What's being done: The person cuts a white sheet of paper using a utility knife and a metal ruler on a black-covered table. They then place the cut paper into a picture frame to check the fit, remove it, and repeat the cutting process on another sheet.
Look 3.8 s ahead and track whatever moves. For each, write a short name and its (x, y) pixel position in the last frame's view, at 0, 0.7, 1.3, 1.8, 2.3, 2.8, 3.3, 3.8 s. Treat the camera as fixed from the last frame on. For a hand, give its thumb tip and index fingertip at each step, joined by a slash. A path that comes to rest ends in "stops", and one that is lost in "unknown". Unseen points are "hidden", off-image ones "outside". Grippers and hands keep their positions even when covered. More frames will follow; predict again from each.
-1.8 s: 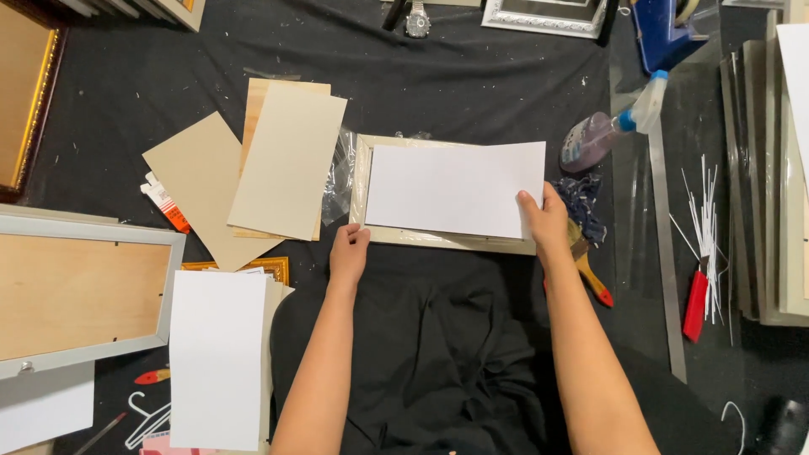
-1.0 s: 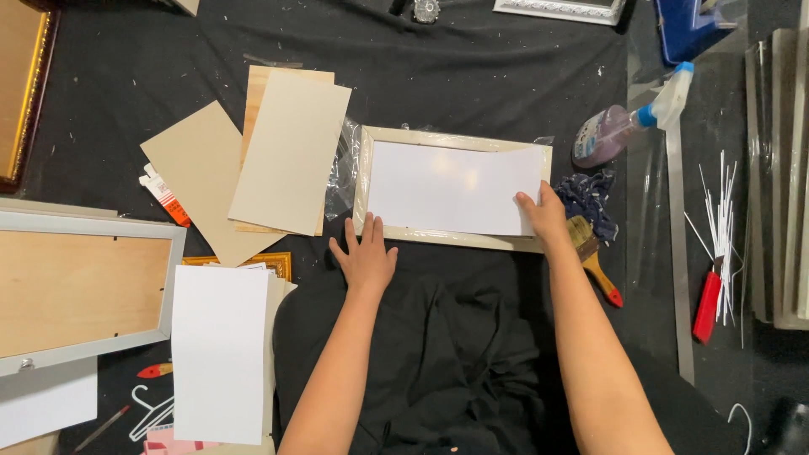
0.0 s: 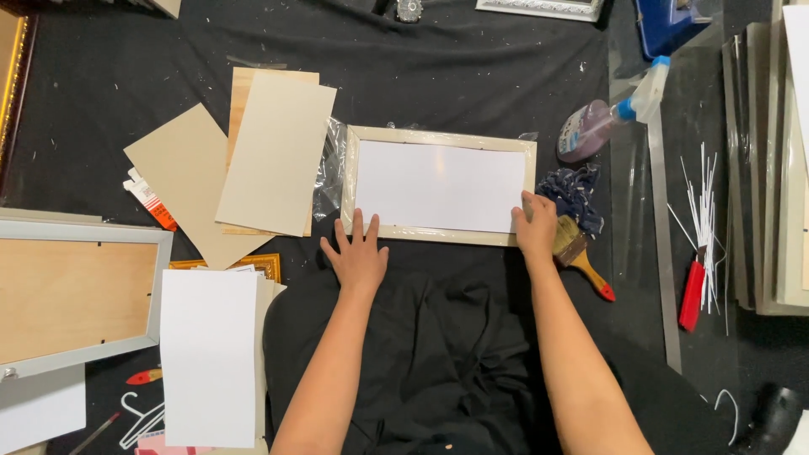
left hand: (385, 250)/(373, 219) (398, 250)/(387, 220) (430, 257)/(424, 221) (430, 257)/(423, 220) (410, 236)/(371, 207) (412, 236)/(372, 211) (414, 240)/(376, 208) (435, 226)/(456, 194)
right hand: (516, 206)/(524, 193) (512, 214)/(518, 194) (430, 233)/(429, 208) (452, 215)/(462, 191) (504, 226)/(527, 211) (481, 233)/(517, 225) (476, 238)/(500, 219) (486, 239)/(513, 220)

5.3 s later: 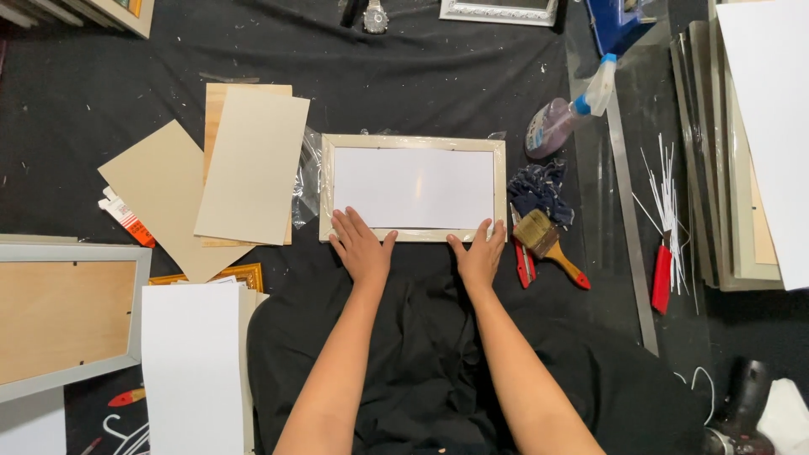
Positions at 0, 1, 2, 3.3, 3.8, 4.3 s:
white paper sheet: (413, 188) (415, 199) (393, 217) (466, 284) (475, 286) (556, 274)
left hand: (395, 233)/(348, 209) (429, 234)/(440, 216) (354, 209)/(375, 207) (458, 305)/(473, 304) (474, 318)/(485, 308) (580, 312)/(544, 253)
right hand: (448, 236)/(488, 220) (493, 208)/(497, 206) (420, 233)/(423, 232) (457, 267)/(469, 238) (483, 257)/(485, 234) (579, 290)/(572, 268)

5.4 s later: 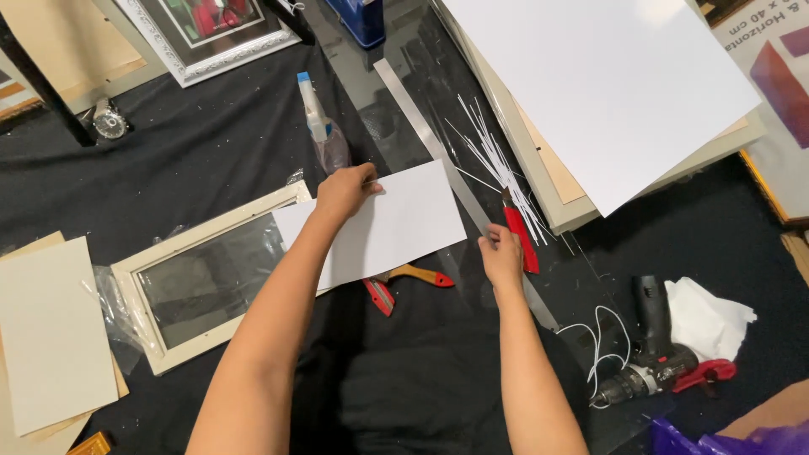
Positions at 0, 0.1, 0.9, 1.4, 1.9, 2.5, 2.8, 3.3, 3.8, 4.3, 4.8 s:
long metal ruler: (461, 190) (460, 190) (447, 177) (435, 187) stops
left hand: (377, 188)/(374, 181) (373, 187)/(370, 177) (442, 220)/(429, 179) (436, 217)/(427, 174) (438, 213)/(425, 171) (437, 212)/(428, 169) (437, 214)/(427, 169) (438, 213)/(427, 169) (437, 212)/(427, 168) (438, 212)/(426, 169) (447, 219)/(427, 170)
right hand: (481, 239)/(490, 228) (484, 242)/(496, 230) (469, 236)/(479, 225) (456, 254)/(465, 238) stops

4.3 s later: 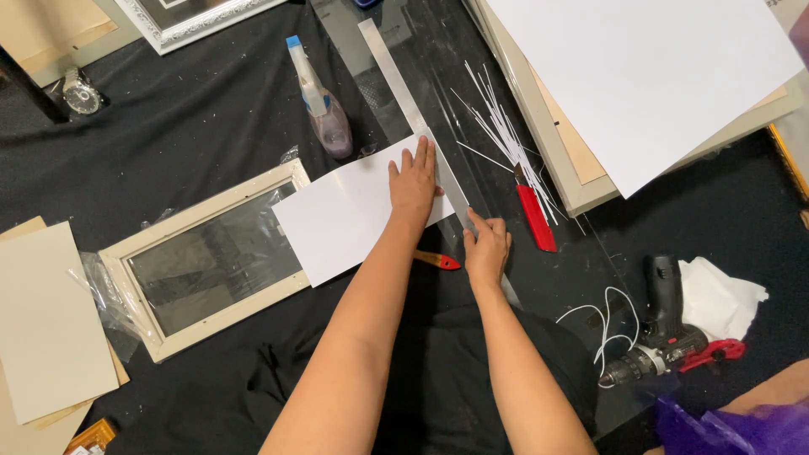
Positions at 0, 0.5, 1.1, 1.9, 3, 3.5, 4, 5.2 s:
red utility knife: (535, 216) (535, 216) (529, 207) (444, 147) (463, 191) (484, 227) (465, 170) (469, 205)
right hand: (468, 233)/(471, 213) (467, 233)/(470, 214) (514, 221)/(539, 206) (446, 161)/(445, 138) (469, 206)/(466, 185) (488, 243)/(486, 224) (464, 183)/(465, 166) (474, 221)/(473, 202)

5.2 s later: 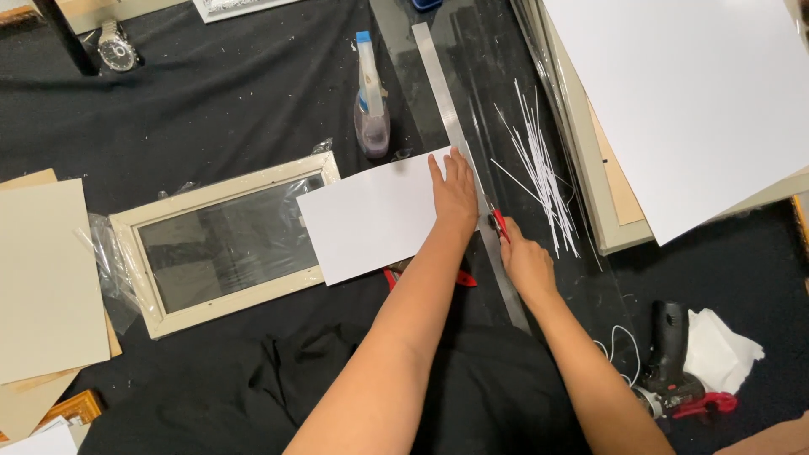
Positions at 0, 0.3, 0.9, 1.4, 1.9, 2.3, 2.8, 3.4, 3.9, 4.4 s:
red utility knife: (501, 225) (511, 252) (489, 166) (485, 180) (501, 226) (517, 265) (483, 161) (490, 197) (518, 268) (485, 162)
left hand: (474, 211)/(464, 163) (475, 214)/(465, 164) (476, 211)/(464, 164) (473, 196)/(464, 162) (474, 208)/(464, 165) (471, 205)/(464, 164) (469, 196)/(464, 163) stops
right hand: (504, 241)/(504, 222) (515, 269)/(515, 251) (486, 180)/(489, 166) (488, 195)/(488, 180) (503, 241)/(505, 224) (520, 280)/(520, 264) (483, 175)/(486, 162) (493, 214)/(495, 197) (523, 285)/(522, 268) (481, 177)/(485, 165)

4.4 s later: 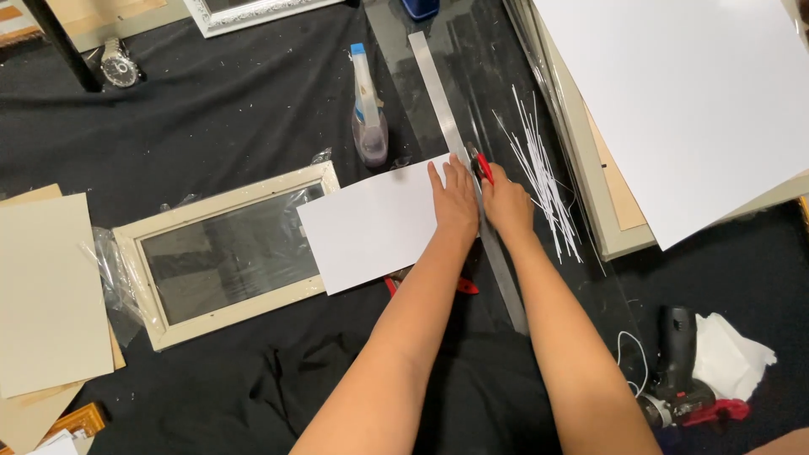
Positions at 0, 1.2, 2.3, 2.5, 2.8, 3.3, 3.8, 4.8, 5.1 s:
white paper sheet: (388, 222) (388, 222) (388, 222) (388, 222) (388, 222) (390, 223) (408, 227) (323, 362) (286, 359)
long metal ruler: (468, 181) (468, 181) (468, 181) (468, 181) (468, 181) (470, 184) (484, 175) (461, 216) (461, 216)
red utility knife: (485, 168) (511, 253) (483, 180) (494, 208) (525, 228) (546, 244) stops
left hand: (468, 197)/(465, 169) (467, 203)/(465, 171) (466, 195)/(463, 168) (466, 197)/(464, 169) (474, 215)/(464, 170) (472, 207)/(459, 163) (436, 165)/(430, 168) (189, 364)/(242, 337) (152, 380)/(206, 347)
right hand: (482, 182)/(486, 171) (515, 269)/(515, 255) (486, 196)/(487, 183) (498, 223)/(499, 210) (524, 243)/(527, 235) (491, 252)/(501, 236) (509, 229)/(519, 220) (422, 305)/(424, 287) (371, 298)/(378, 281)

